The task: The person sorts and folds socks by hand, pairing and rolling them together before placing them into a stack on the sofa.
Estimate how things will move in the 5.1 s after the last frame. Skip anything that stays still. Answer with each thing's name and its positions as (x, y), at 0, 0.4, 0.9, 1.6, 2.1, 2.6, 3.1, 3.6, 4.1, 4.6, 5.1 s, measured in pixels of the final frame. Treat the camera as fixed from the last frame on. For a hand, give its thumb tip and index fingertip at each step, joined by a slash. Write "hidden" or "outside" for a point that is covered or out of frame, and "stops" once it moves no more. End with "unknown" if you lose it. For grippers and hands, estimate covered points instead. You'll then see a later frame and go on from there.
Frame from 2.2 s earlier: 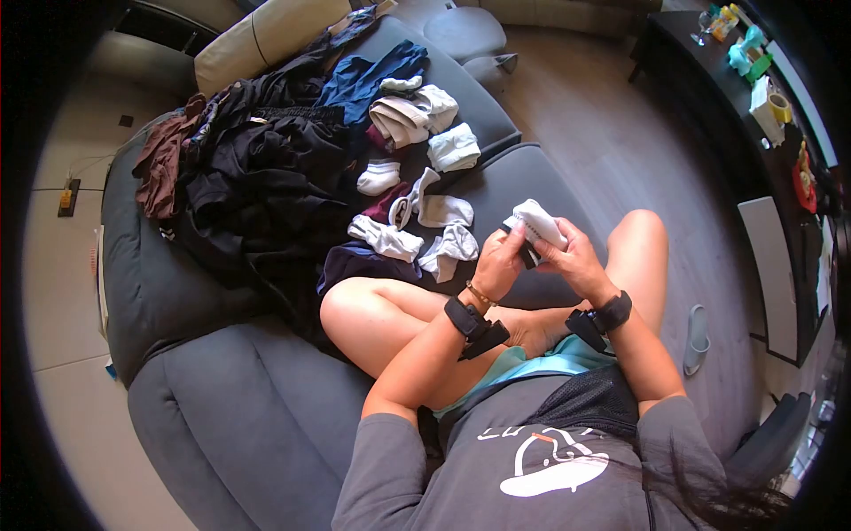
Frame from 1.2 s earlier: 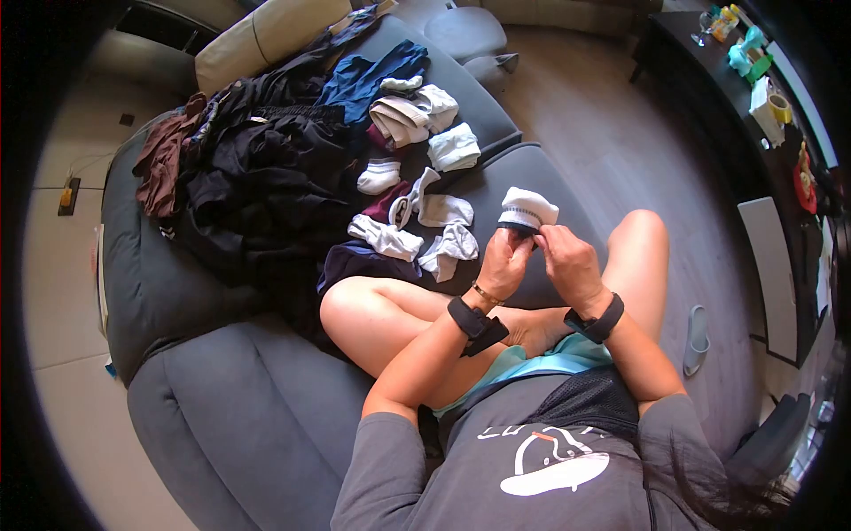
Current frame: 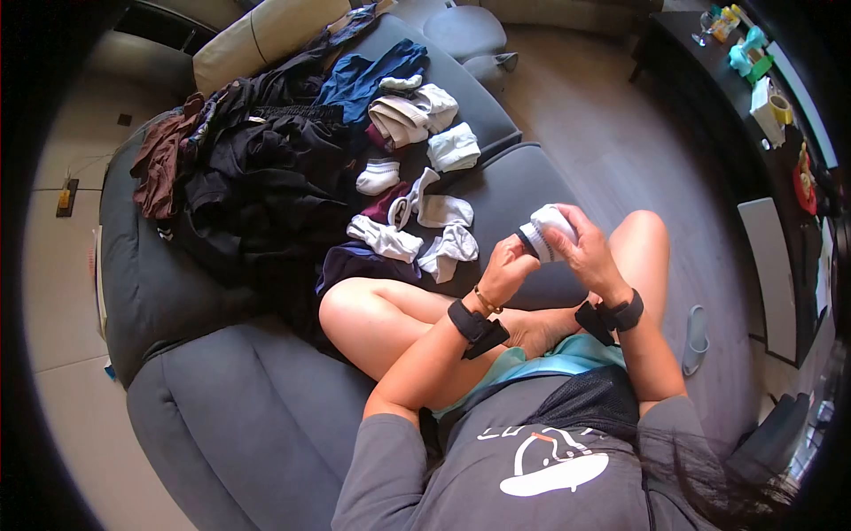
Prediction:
white sock pair with dark cuff: (545, 232) (546, 238) (534, 242) (518, 225) (435, 137) (441, 138) (434, 137) stops
light gray sock: (441, 210) (441, 210) (441, 210) (441, 210) (441, 210) (441, 210) (447, 208) (536, 220) (548, 236) (547, 257) (533, 225)
light gray sock: (448, 251) (448, 251) (448, 251) (448, 251) (448, 251) (448, 251) (457, 252) (512, 270) (506, 247) (481, 258) (481, 258)
left hand: (533, 255)/(547, 239) (525, 224)/(526, 231) (528, 221)/(515, 233) (495, 193)/(499, 208) (425, 134)/(405, 141) (435, 145)/(416, 155) (465, 220)/(456, 208) (506, 215)/(508, 220) (493, 210)/(498, 219) (527, 212)/(529, 200) (490, 196)/(491, 204)
right hand: (546, 230)/(550, 211) (551, 226)/(552, 217) (529, 263)/(536, 242) (544, 234)/(538, 230) (553, 234)/(549, 233) (551, 241)/(547, 239) (530, 268)/(527, 266) (568, 225)/(563, 207) (573, 237)/(580, 225) (559, 247)/(554, 247) (581, 246)/(583, 236)

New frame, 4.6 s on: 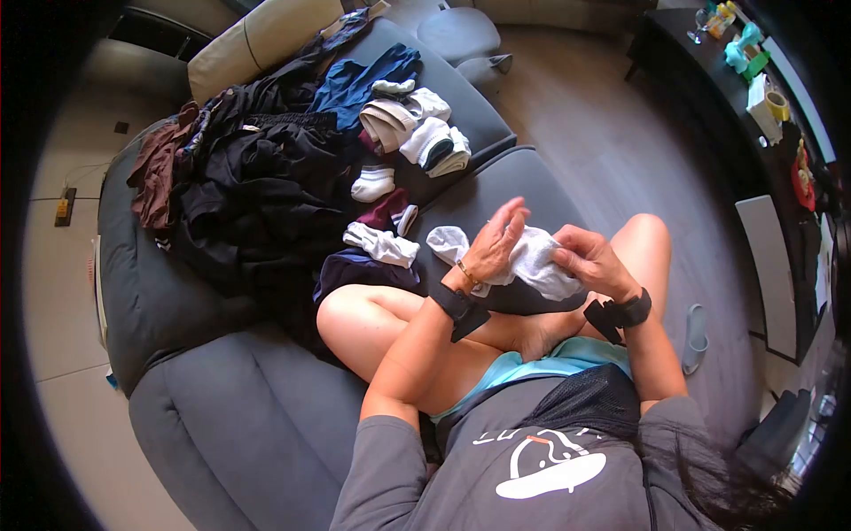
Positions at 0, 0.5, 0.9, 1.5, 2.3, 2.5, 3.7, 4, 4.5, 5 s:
light gray sock: (541, 263) (527, 230) (541, 222) (549, 222) (552, 225) (542, 232) (539, 219) (546, 207) (539, 212) (547, 218)
left hand: (521, 218)/(523, 205) (484, 201)/(486, 209) (480, 204)/(488, 208) (523, 244)/(523, 243) (527, 247)/(522, 237) (524, 246)/(520, 236) (450, 204)/(457, 198) (460, 197)/(457, 198) (434, 201)/(444, 191) (479, 220)/(483, 214)
right hand: (554, 253)/(549, 253) (576, 250)/(578, 239) (600, 212)/(595, 202) (542, 248)/(542, 241) (550, 249)/(550, 242) (560, 236)/(562, 227) (623, 198)/(613, 197) (636, 191)/(627, 187) (636, 193)/(627, 189) (605, 226)/(605, 223)

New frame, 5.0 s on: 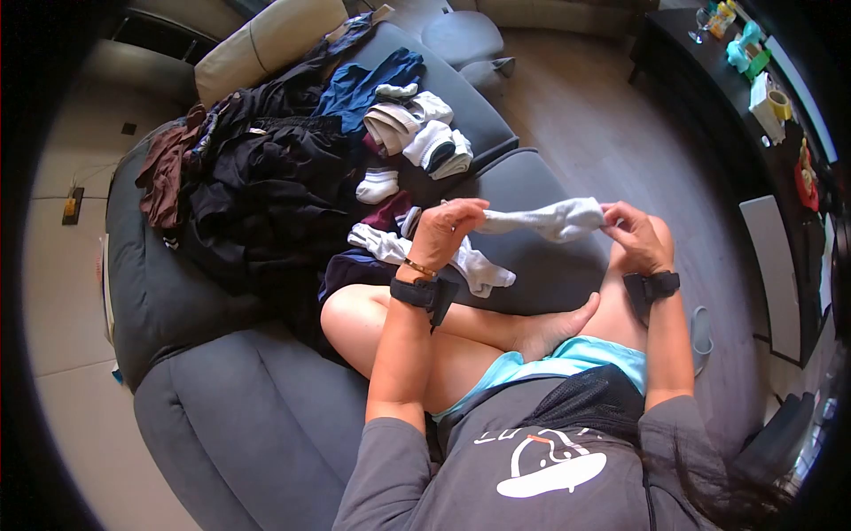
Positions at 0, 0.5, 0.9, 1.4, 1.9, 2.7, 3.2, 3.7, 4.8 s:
light gray sock: (547, 219) (540, 234) (535, 219) (549, 227) (545, 228) (538, 205) (540, 214) (524, 223) (527, 230)
left hand: (480, 221)/(483, 215) (480, 227)/(476, 216) (489, 215)/(486, 214) (497, 237)/(489, 228) (495, 240)/(493, 234) (518, 234)/(525, 236) (517, 237)/(516, 240) (490, 222)/(494, 224) (472, 201)/(462, 210)
right hand: (605, 227)/(604, 224) (587, 210)/(581, 218) (585, 204)/(578, 209) (598, 193)/(593, 196) (598, 201)/(592, 208) (547, 235)/(544, 229) (541, 247)/(545, 245) (523, 261)/(527, 263) (570, 232)/(560, 228)

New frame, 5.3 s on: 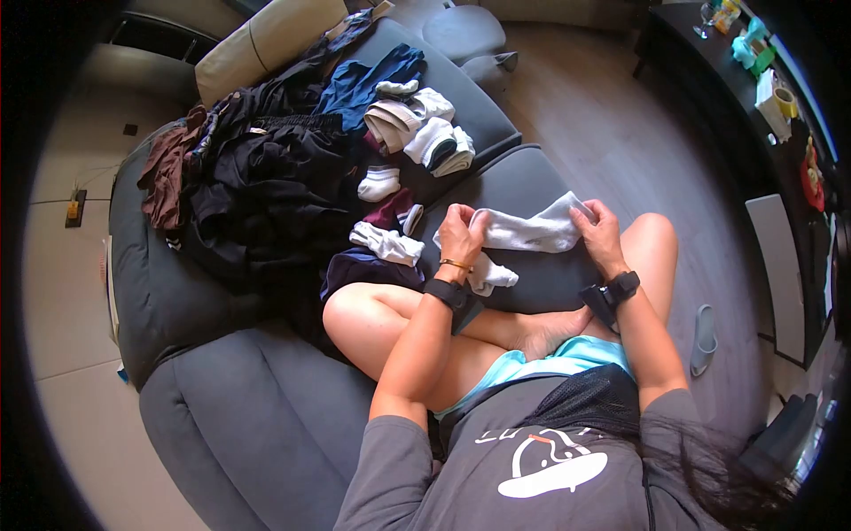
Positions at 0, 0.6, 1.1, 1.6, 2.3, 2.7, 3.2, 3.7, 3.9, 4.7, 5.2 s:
light gray sock: (532, 231) (534, 213) (538, 217) (536, 217) (538, 209) (540, 206) (523, 214) (537, 217) (539, 212) (530, 216) (533, 224)
left hand: (482, 208)/(470, 213) (464, 192)/(468, 200) (481, 223)/(474, 222) (486, 208)/(480, 209) (471, 197)/(469, 203) (463, 195)/(471, 201) (446, 198)/(462, 201) (486, 200)/(483, 209) (482, 205)/(477, 207) (457, 192)/(459, 198) (468, 200)/(462, 204)
right hand: (571, 209)/(575, 208) (594, 197)/(598, 203) (584, 203)/(591, 190) (583, 206)/(583, 200) (596, 202)/(595, 194) (602, 200)/(603, 192) (586, 211)/(589, 200) (581, 211)/(579, 196) (589, 201)/(584, 200) (585, 199)/(584, 201) (579, 203)/(582, 201)

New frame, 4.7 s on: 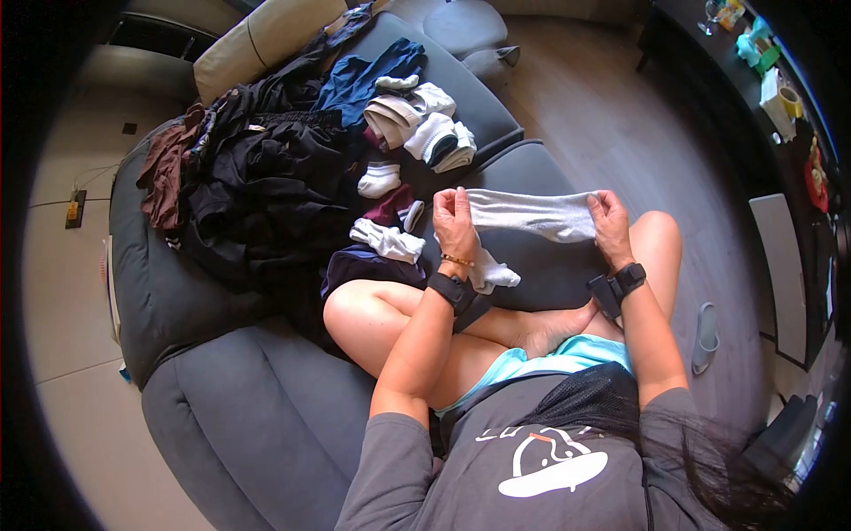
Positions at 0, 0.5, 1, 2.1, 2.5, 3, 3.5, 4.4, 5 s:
light gray sock: (532, 214) (534, 222) (517, 226) stops
light gray sock: (489, 271) (489, 271) (476, 261) (553, 227) (534, 250) (533, 245) (538, 249) (538, 267) (535, 269)
left hand: (458, 189)/(460, 195) (469, 196)/(463, 200) (459, 238)/(440, 226) (495, 231)/(469, 205) (527, 261)/(530, 246) (527, 271)/(537, 255) (538, 265)/(535, 240) (512, 234)/(541, 232) (525, 261)/(541, 239)
right hand: (588, 196)/(587, 198) (582, 201)/(585, 198) (546, 240)/(546, 230) (562, 243)/(561, 228) (537, 267)/(534, 249) (559, 246)/(561, 222) (552, 245)/(557, 222) (560, 252)/(536, 234) (557, 249)/(538, 236)

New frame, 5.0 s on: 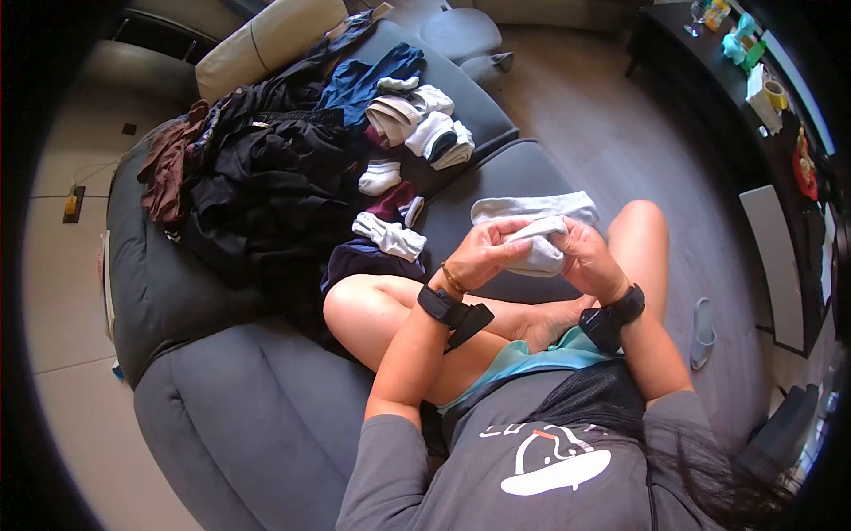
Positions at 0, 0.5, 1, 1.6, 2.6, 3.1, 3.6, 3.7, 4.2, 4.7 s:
light gray sock: (537, 248) (551, 281) (542, 239) (550, 235) (547, 239) (547, 225) (553, 228) (551, 233) (536, 230) (531, 220)
left hand: (527, 242)/(540, 224) (551, 246)/(555, 235) (497, 209)/(523, 212) (515, 228)/(524, 228) (530, 241)/(535, 232) (491, 215)/(490, 214) (507, 211)/(510, 211) (514, 222)/(514, 224) (472, 202)/(478, 209) (463, 196)/(466, 204)
right hand: (557, 231)/(537, 221) (585, 273)/(527, 262) (573, 227)/(532, 217) (549, 240)/(538, 218) (566, 227)/(539, 220) (574, 231)/(556, 212) (577, 247)/(560, 219) (571, 252)/(554, 219) (575, 232)/(561, 222) (574, 212)/(572, 211)

